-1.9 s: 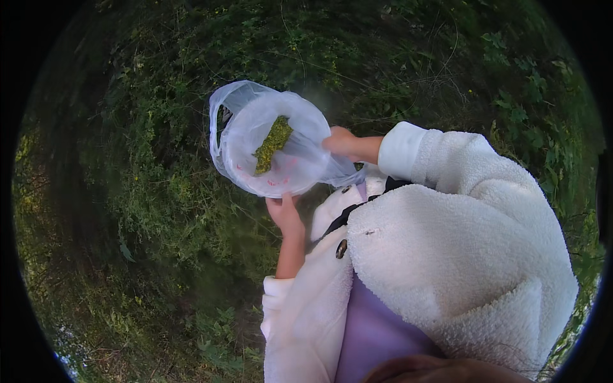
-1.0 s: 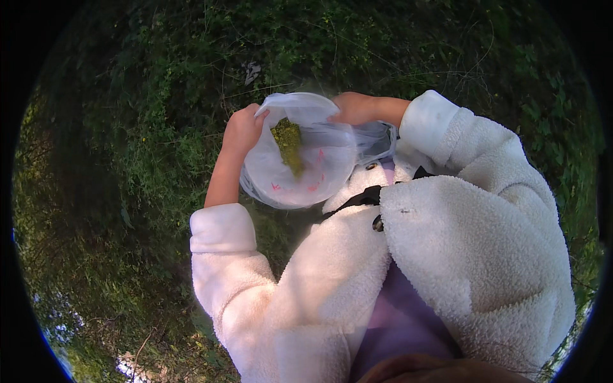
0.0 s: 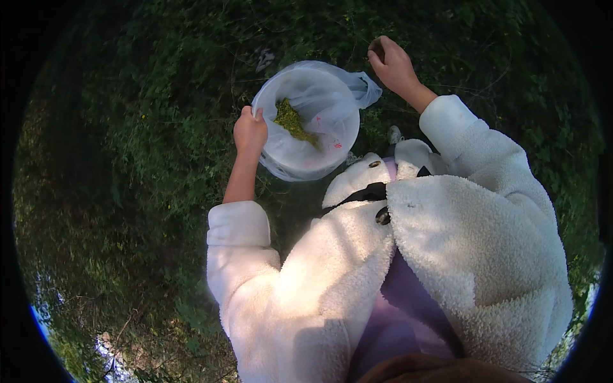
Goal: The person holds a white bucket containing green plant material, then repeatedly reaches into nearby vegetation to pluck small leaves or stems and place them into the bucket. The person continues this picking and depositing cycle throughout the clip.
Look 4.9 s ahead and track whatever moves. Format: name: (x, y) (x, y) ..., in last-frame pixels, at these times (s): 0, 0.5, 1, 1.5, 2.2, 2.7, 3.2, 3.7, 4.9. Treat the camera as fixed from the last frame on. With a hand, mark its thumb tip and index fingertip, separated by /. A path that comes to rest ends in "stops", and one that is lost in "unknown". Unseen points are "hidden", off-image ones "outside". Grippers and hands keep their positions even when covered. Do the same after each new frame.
white plastic bucket: (307, 121) (311, 107) (317, 103) (329, 109) (323, 121) (321, 125) (320, 117) (322, 116) (340, 113)
translucent plastic bag of flower buds: (309, 118) (313, 101) (321, 99) (332, 104) (326, 113) (321, 122) (332, 113) (328, 112) (341, 107)
left hand: (261, 110)/(253, 115) (269, 113)/(260, 116) (279, 118)/(269, 119) (288, 127)/(275, 126) (286, 140)/(277, 138) (284, 146)/(272, 144) (279, 144)/(266, 141) (287, 147)/(273, 144) (309, 138)/(294, 133)
right hand: (372, 54)/(372, 45) (358, 73)/(358, 81) (370, 78)/(371, 74) (385, 75)/(375, 67) (326, 114)/(322, 112) (313, 109)/(307, 120) (350, 65)/(332, 74) (385, 63)/(381, 60) (338, 105)/(328, 103)

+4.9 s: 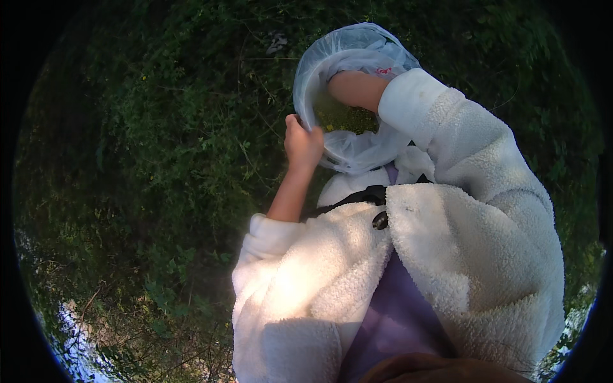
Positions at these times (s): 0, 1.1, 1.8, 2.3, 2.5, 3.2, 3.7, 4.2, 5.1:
white plastic bucket: (351, 107) (340, 120) (343, 115) (352, 111) (352, 110) (339, 99) (349, 106) (340, 102) (365, 77)
translucent plastic bag of flower buds: (352, 101) (337, 103) (340, 106) (347, 105) (349, 105) (345, 98) (353, 103) (347, 101) (367, 78)
left hand: (314, 127)/(300, 119) (303, 138)/(291, 130) (306, 132)/(291, 125) (316, 129)/(299, 119) (317, 129)/(300, 120) (301, 121)/(284, 117) (310, 128)/(291, 119) (304, 127)/(288, 118) (336, 98)/(317, 92)
right hand: (349, 99)/(339, 96) (357, 114)/(348, 103) (354, 106)/(347, 95) (358, 107)/(351, 95) (352, 136)/(341, 114) (413, 100)/(420, 94) (377, 49)/(378, 34) (399, 80)/(399, 71) (393, 105)/(386, 104)

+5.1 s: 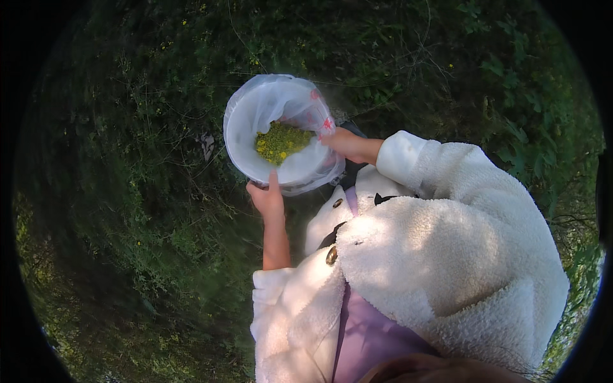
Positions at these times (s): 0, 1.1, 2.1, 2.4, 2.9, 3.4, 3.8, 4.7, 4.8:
white plastic bucket: (281, 136) (299, 77) (288, 99) (281, 102) (275, 104) (277, 104) (276, 107) (277, 111) (281, 106)
translucent plastic bag of flower buds: (283, 135) (299, 73) (256, 81) (248, 118) (239, 98) (266, 120) (272, 122) (270, 102) (269, 100)
left hand: (272, 174)/(258, 176) (283, 110)/(277, 114) (272, 135)/(267, 133) (263, 139)/(257, 137) (258, 143)/(249, 140) (264, 140)/(252, 134) (265, 143)/(251, 139) (263, 145)/(258, 144) (265, 140)/(259, 141)
right hand: (320, 140)/(315, 140) (311, 85)/(291, 78) (275, 115)/(275, 110) (259, 166)/(261, 159) (267, 113)/(275, 112) (276, 83)/(274, 80) (288, 93)/(284, 92) (298, 79)/(293, 80) (280, 108)/(270, 110)

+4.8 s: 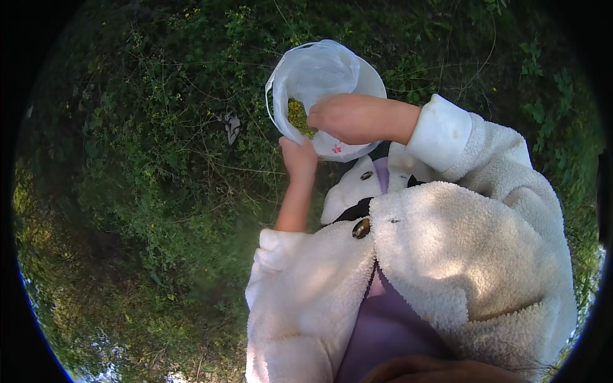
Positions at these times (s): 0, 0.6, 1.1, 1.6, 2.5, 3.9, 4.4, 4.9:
white plastic bucket: (328, 103) (333, 105) (338, 106) (335, 114) (335, 117) (385, 72) (408, 73) (406, 72)
translucent plastic bag of flower buds: (319, 100) (331, 105) (340, 105) (337, 112) (337, 116) (385, 72) (409, 73) (407, 71)
left hand: (305, 140)/(297, 136) (309, 139)/(297, 139) (306, 136)/(294, 135) (299, 143)/(290, 141) (302, 150)/(290, 148) (353, 105)/(340, 94) (359, 159)/(356, 156) (356, 195)/(354, 193)
right hand: (337, 123)/(326, 121) (343, 116)/(337, 112) (362, 98)/(355, 90) (356, 112)/(347, 110) (318, 107)/(317, 99) (418, 90)/(417, 87) (408, 86)/(407, 84) (403, 82)/(402, 81)

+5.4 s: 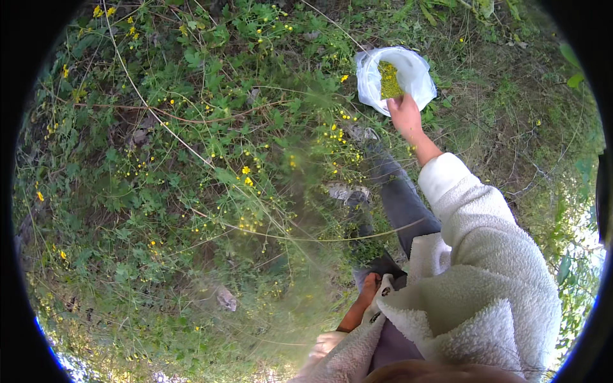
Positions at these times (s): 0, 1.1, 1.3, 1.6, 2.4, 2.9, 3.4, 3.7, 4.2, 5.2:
leafy wildflower stem with yellow buds: hidden (267, 189) (266, 268) (265, 225) (263, 204) (284, 167) (271, 173) (286, 183) (296, 236) (295, 260)
left hand: (381, 281)/(379, 278) (362, 283)/(370, 284) (263, 294)/(273, 273) (251, 217)/(265, 206) (246, 199)/(251, 186) (276, 166)/(263, 164) (283, 183)/(286, 183) (282, 181)/(288, 176) (301, 210)/(313, 202) (271, 225)/(286, 216)
right hand: (389, 97)/(395, 98) (280, 165)/(298, 183) (261, 224)/(263, 231) (264, 220)/(270, 225) (303, 126)/(321, 122) (337, 106)/(349, 98) (335, 38)/(347, 44) (372, 72)/(362, 82) (308, 242)/(309, 243) (340, 258)/(358, 273)

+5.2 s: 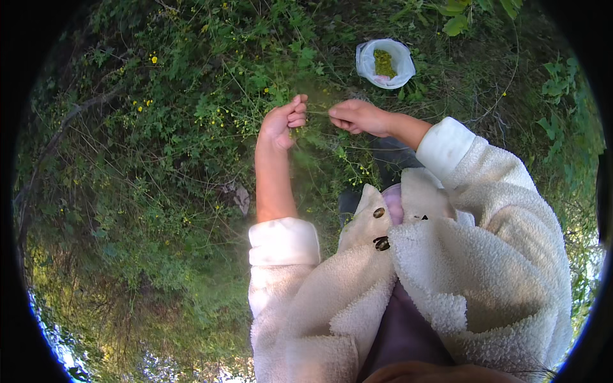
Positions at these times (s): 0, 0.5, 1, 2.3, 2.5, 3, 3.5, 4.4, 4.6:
leafy wildflower stem with yellow buds: (306, 117) (275, 120) (301, 114) (282, 128) (280, 127) (288, 137) (293, 142) (291, 174) (288, 179)
left hand: (297, 97)/(305, 97) (260, 98)/(267, 98) (300, 103)/(305, 111) (276, 113)/(281, 114) (273, 113)/(277, 115) (282, 122)/(285, 124) (288, 142)/(298, 139) (274, 171)/(286, 166) (278, 168)/(292, 162)
right hand: (330, 113)/(341, 126) (346, 70)/(346, 81) (306, 106)/(309, 112) (336, 102)/(338, 108) (325, 105)/(329, 111) (328, 127)/(332, 133) (296, 131)/(299, 147) (302, 168)/(307, 167) (287, 197)/(302, 181)

